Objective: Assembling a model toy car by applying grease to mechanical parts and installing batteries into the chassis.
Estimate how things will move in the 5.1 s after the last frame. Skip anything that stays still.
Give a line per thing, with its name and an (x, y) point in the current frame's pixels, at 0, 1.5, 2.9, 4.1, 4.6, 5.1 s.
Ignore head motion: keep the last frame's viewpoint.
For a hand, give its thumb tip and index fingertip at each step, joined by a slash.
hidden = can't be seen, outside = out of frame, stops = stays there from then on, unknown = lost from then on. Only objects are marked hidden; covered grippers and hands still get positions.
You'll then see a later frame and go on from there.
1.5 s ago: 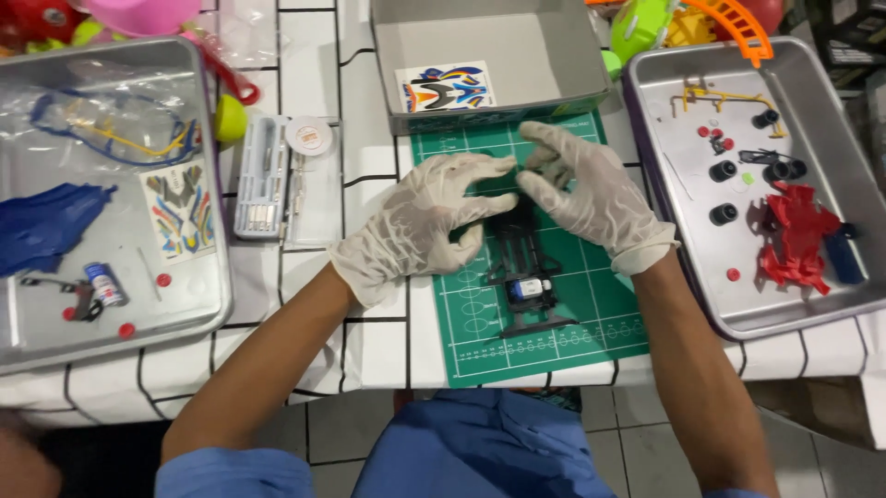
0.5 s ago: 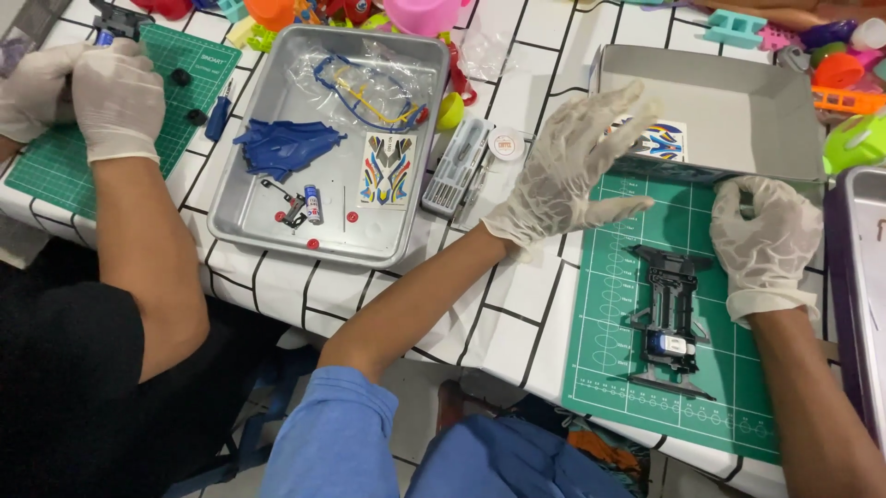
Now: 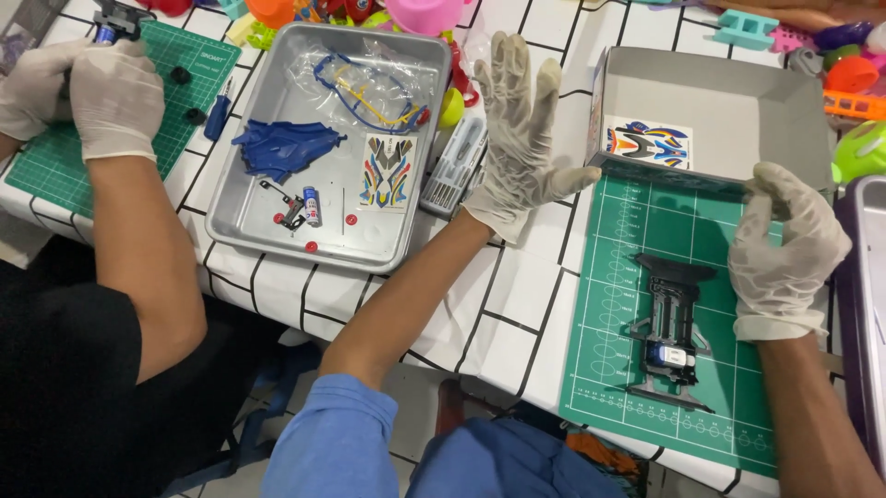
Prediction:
left hand: (601, 179)/(546, 79) (616, 158)/(626, 135) (638, 173)/(623, 188) (638, 180)/(641, 168) (644, 187)/(634, 187) (645, 180)/(641, 181)
right hand: (771, 195)/(763, 168) (747, 200)/(753, 167) (747, 204)/(738, 201) (731, 210)/(741, 205) (731, 204)/(740, 211) (739, 199)/(734, 206)

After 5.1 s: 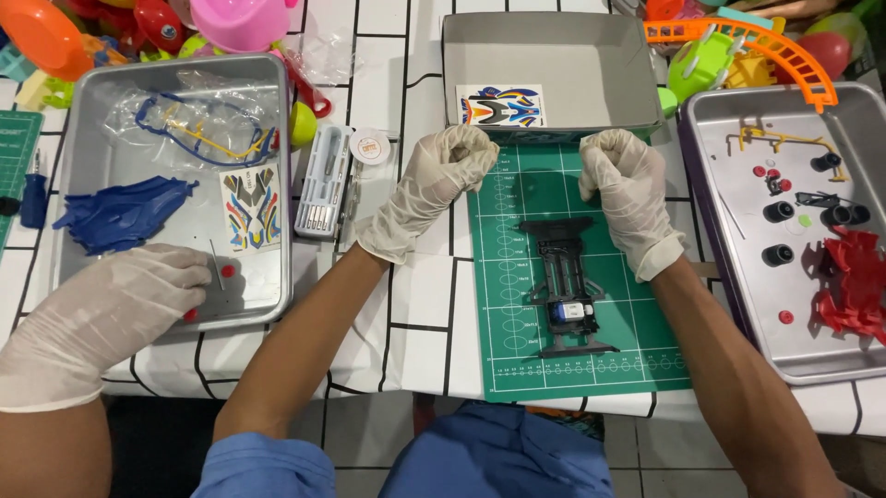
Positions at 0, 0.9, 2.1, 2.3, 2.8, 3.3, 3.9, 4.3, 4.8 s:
left hand: (497, 153)/(493, 154) (504, 166)/(496, 165) (497, 157)/(512, 141) (502, 160)/(508, 152) (480, 130)/(464, 184) (539, 211)/(546, 165) (533, 221)/(533, 217) (531, 218)/(527, 218) (537, 222)/(532, 206)
right hand: (585, 148)/(582, 155) (579, 159)/(587, 158) (583, 154)/(562, 146) (577, 155)/(564, 152) (597, 147)/(574, 151) (637, 137)/(635, 89) (784, 270)/(796, 239) (784, 275)/(762, 242) (880, 245)/(866, 220)

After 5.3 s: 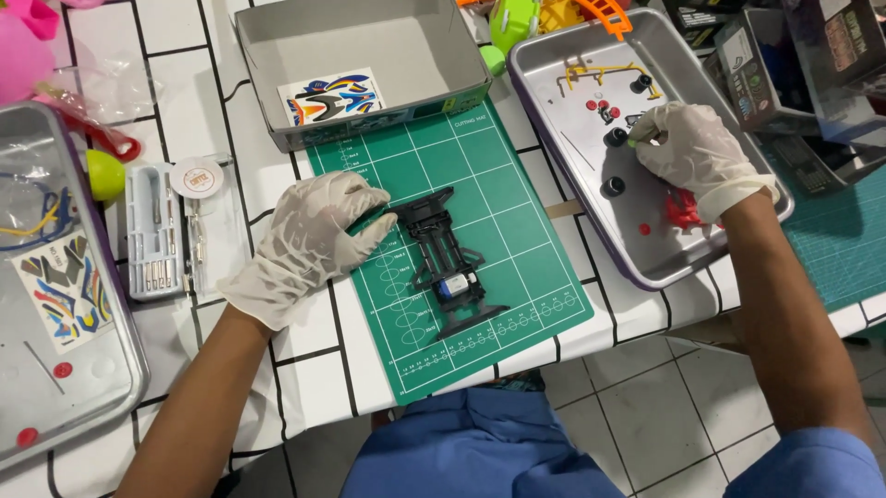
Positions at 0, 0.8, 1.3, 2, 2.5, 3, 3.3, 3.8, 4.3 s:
black toy car chassis: (443, 264) (443, 264) (443, 264) (443, 264) (432, 303) (442, 305) (427, 299) (431, 294) (434, 284)
small green gear: (631, 142) (582, 226) (518, 285) (412, 214) hidden hidden hidden (423, 232) (427, 237)
thin metal axle: hidden hidden hidden hidden (661, 97) (603, 151) (563, 188) (486, 260) (473, 258)
left hand: (395, 213)/(385, 197) (466, 266)/(475, 245) (509, 285)/(515, 280) (406, 215)/(410, 219) (373, 307)/(367, 298) (413, 265)/(412, 266) (390, 291)/(392, 299) (416, 241)/(420, 233) (425, 245)/(424, 231)
right hand: (644, 149)/(637, 140) (585, 227)/(588, 188) (526, 275)/(517, 247) (679, 104)/(669, 103) (684, 107)/(675, 101) (515, 410)/(483, 378) (498, 323)/(475, 300) (505, 268)/(493, 244) (505, 274)/(494, 244)

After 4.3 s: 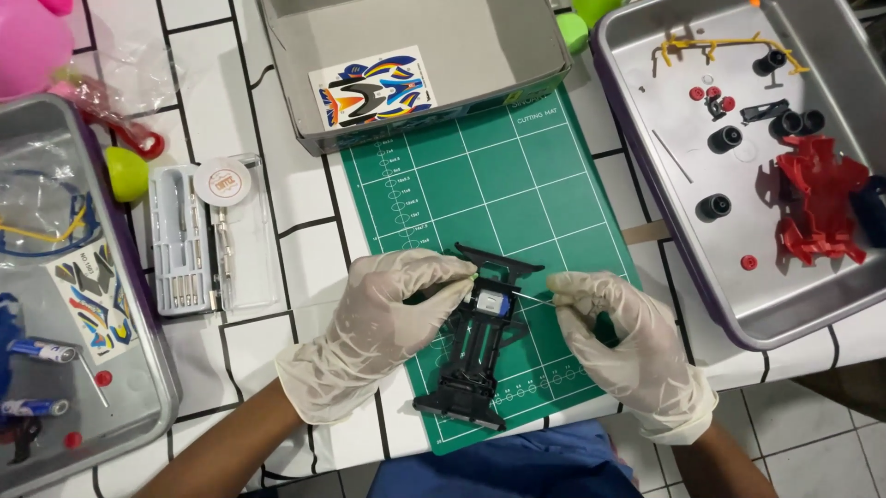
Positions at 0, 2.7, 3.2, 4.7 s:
black toy car chassis: (479, 336) (470, 346) (487, 317) (487, 292)
small green gear: (473, 275) (753, 222) stops
thin metal axle: (526, 295) (740, 206) stops
blue and white AA battery: (42, 350) (41, 320) (13, 345) (579, 272)
blue and white AA battery: (35, 408) (44, 329) outside hidden
left hand: (470, 285)/(471, 268) (45, 337)/(22, 357) (16, 369)/outside (437, 186)/(438, 196)
right hand: (565, 318)/(554, 283) (810, 353)/(816, 311) (541, 387)/(505, 380) (587, 279)/(594, 248)

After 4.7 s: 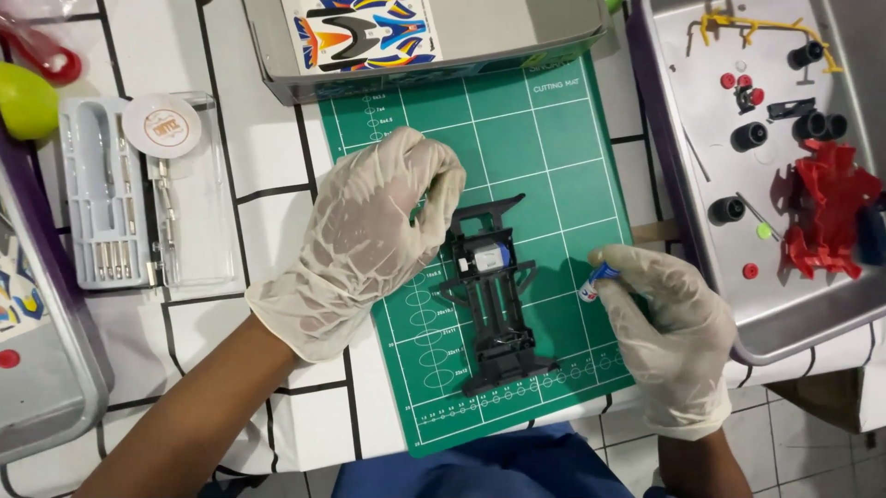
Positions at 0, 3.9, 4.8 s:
blue and white AA battery: (597, 282) (497, 294) (509, 281)
left hand: (448, 169)/(447, 182) (435, 192)/(436, 216) (437, 196)/(445, 215)
right hand: (599, 286)/(613, 254) (503, 300)/(492, 288) (503, 291)/(521, 284)

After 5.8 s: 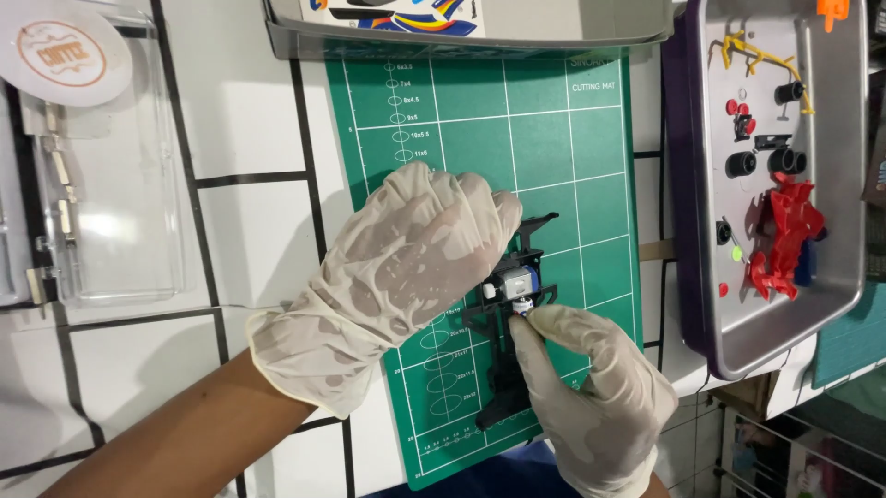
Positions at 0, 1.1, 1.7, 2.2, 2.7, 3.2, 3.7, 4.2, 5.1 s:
black toy car chassis: (509, 322) (522, 326) (520, 326) (516, 323) (517, 319) (521, 321) (524, 321) (615, 405) (615, 405)
blue and white AA battery: (523, 310) (539, 328) (534, 324) (530, 317) (532, 314) (532, 321) (536, 330) (536, 330) hidden
blue and white AA battery: hidden hidden hidden hidden hidden hidden hidden (637, 322) (676, 354)
left hand: (463, 201)/(461, 226) (425, 179)/(445, 210) (438, 199)/(448, 225) (458, 205)/(460, 231) (463, 210)/(467, 227) (463, 214)/(475, 221) (469, 204)/(474, 210) (631, 307)/(743, 186) (683, 403)/(680, 376)
right hand: (515, 320)/(589, 325) (537, 333)/(608, 328) (526, 333)/(566, 314) (520, 325)/(575, 301) (523, 324)/(583, 300) (528, 330)/(582, 293) (556, 334)/(605, 297) (705, 353)/(790, 291) (683, 330)/(740, 286)

